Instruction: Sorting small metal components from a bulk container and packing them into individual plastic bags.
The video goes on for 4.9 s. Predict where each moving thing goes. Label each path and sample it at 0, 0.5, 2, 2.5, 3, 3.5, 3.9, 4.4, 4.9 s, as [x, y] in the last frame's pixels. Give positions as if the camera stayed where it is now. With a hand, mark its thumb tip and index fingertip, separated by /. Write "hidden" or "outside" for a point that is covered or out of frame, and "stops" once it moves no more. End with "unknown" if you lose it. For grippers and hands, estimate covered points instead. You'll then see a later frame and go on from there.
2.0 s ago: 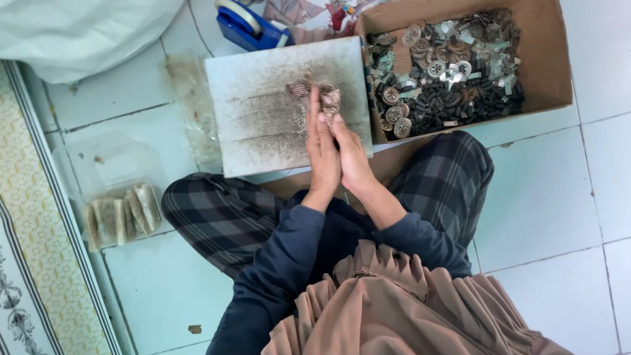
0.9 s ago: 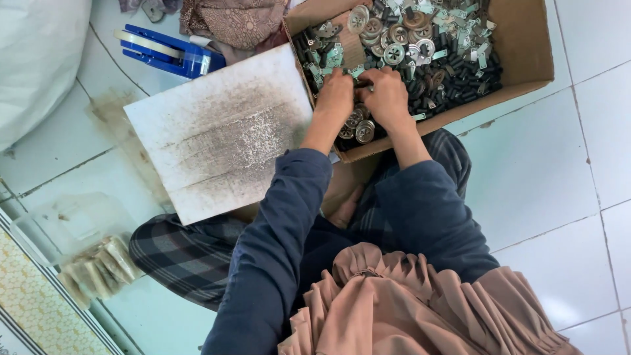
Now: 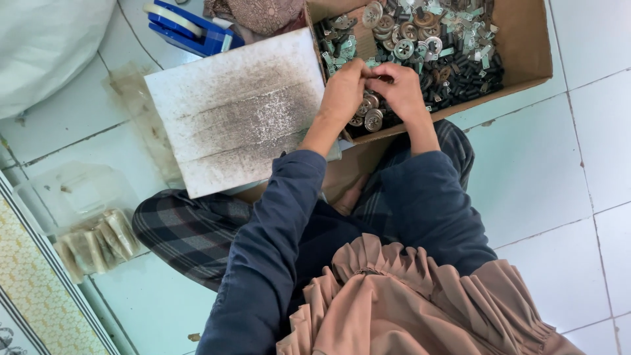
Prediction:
round silver metal disc: [373, 77] [232, 103] [221, 108] stops
round coppery metal disc: hidden hidden hidden [364, 107] [330, 108] [244, 99] [238, 102] stops
left hand: [362, 80]/[367, 77] [225, 108]/[223, 103] [358, 93]/[358, 93] [358, 101]/[360, 99] [322, 105]/[324, 102] [233, 131]/[226, 117] [248, 124]/[236, 110] [362, 109]/[362, 110] [356, 100]/[358, 103]
right hand: [367, 81]/[368, 80] [236, 100]/[232, 95] [375, 89]/[370, 85] [371, 107]/[373, 94] [338, 105]/[340, 97] [249, 89]/[248, 85] [250, 91]/[249, 87] [370, 97]/[366, 92] [365, 95]/[359, 88]

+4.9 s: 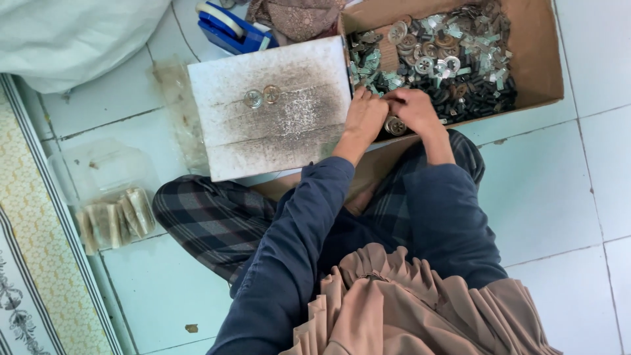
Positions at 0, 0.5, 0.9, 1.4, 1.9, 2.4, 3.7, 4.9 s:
round silver metal disc: hidden [304, 92] [293, 89] stops
round tarnished metal disc: hidden hidden hidden hidden hidden [358, 85] [308, 87] [308, 87]
left hand: [379, 106]/[380, 109] [294, 106]/[287, 91] [295, 115]/[287, 100] [371, 102]/[381, 91] [384, 104]/[383, 102] [357, 92]/[355, 78] [377, 116]/[376, 116] [326, 111]/[325, 98]
right hand: [387, 102]/[383, 95] [308, 86]/[306, 79] [295, 86]/[294, 79] [392, 78]/[393, 76] [394, 101]/[391, 101] [363, 83]/[363, 76] [393, 110]/[389, 102] [339, 77]/[340, 74]

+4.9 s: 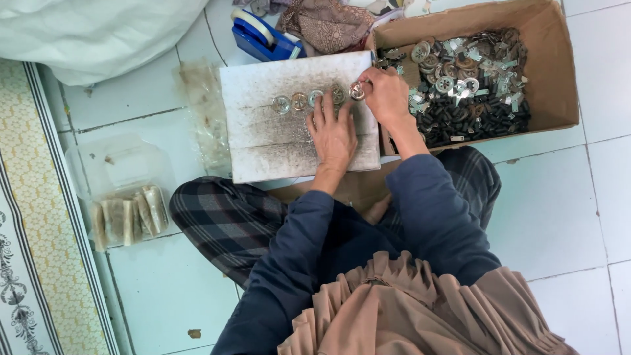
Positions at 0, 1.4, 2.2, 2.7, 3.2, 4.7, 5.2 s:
left hand: [350, 116]/[350, 104] [397, 117]/[407, 106] [276, 136]/[274, 127] [390, 126]/[393, 124] [391, 126]/[392, 134] [299, 145]/[294, 130] [352, 132]/[359, 121]
right hand: [362, 85]/[363, 82] [417, 92]/[419, 93] [281, 118]/[288, 114] [406, 113]/[409, 110] [407, 130]/[406, 134] [307, 114]/[307, 110] [400, 95]/[402, 90]

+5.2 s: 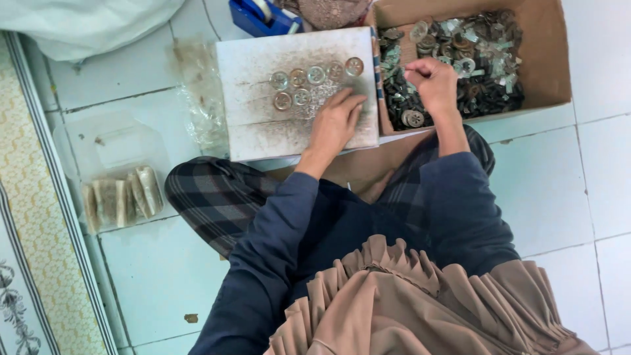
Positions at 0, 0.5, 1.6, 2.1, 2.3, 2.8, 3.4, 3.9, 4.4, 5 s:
round silver metal disc: hidden hidden hidden hidden hidden hidden [355, 90] [331, 88] stops
left hand: [357, 109]/[365, 97] [398, 119]/[398, 124] [305, 113]/[302, 98] [339, 99]/[340, 88] [395, 96]/[403, 92] [387, 110]/[385, 110] [345, 96]/[347, 81] [323, 107]/[326, 98] stops
right hand: [405, 72]/[407, 67] [424, 112]/[420, 108] [321, 90]/[322, 87] [381, 70]/[384, 69] [404, 92]/[409, 84] [410, 110]/[402, 107] [363, 88]/[362, 80] [336, 85]/[335, 79] [330, 99]/[336, 80] [339, 88]/[338, 80]

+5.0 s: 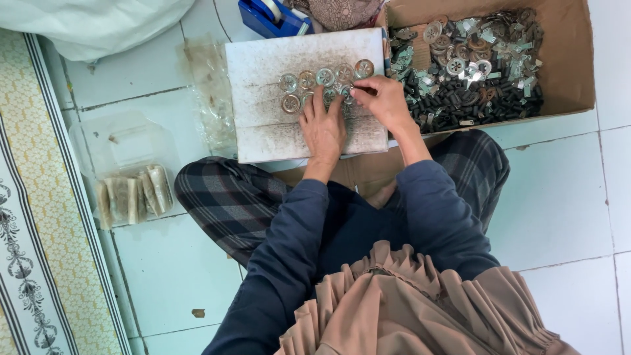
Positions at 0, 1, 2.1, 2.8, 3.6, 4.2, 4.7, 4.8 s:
small clear plastic bag: hidden hidden [189, 110] [241, 207] [325, 166] [321, 170] [285, 158] [273, 155]
left hand: [338, 109]/[340, 99] [327, 107]/[330, 97] [189, 122]/[186, 122] [218, 200]/[223, 197] [281, 157]/[282, 150] [328, 168]/[322, 149] [268, 176]/[267, 153] [251, 168]/[247, 144]
right hand: [354, 91]/[353, 82] [354, 101]/[356, 98] [219, 137]/[206, 124] [212, 139]/[212, 124] [395, 153]/[392, 118] [317, 184]/[317, 135] [313, 146]/[303, 119] [303, 120]/[300, 100]

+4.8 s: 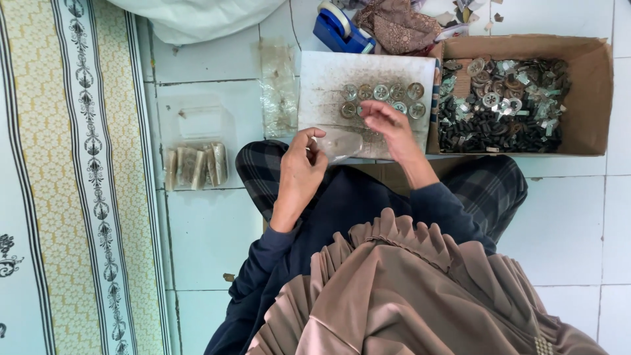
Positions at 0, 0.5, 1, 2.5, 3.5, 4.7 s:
round coppery metal disc: [366, 92] [366, 92] [366, 92] [366, 92] [349, 90] hidden
round silver metal disc: [382, 92] [382, 92] [382, 92] [382, 92] hidden [352, 90]
round coppery metal disc: [348, 109] [349, 104] [321, 123] hidden hidden hidden
small clear plastic bag: [338, 145] [324, 126] [326, 126] [340, 114] [338, 109] [337, 106]
left hand: [317, 153]/[319, 133] [305, 130]/[310, 113] [311, 120]/[313, 104] [318, 127]/[323, 99] [316, 112]/[318, 89] [315, 110]/[316, 86]
right hand: [364, 120]/[362, 102] [350, 103]/[352, 99] [336, 106]/[336, 97] [382, 69]/[386, 62] [353, 93]/[362, 83] [352, 88]/[355, 80]

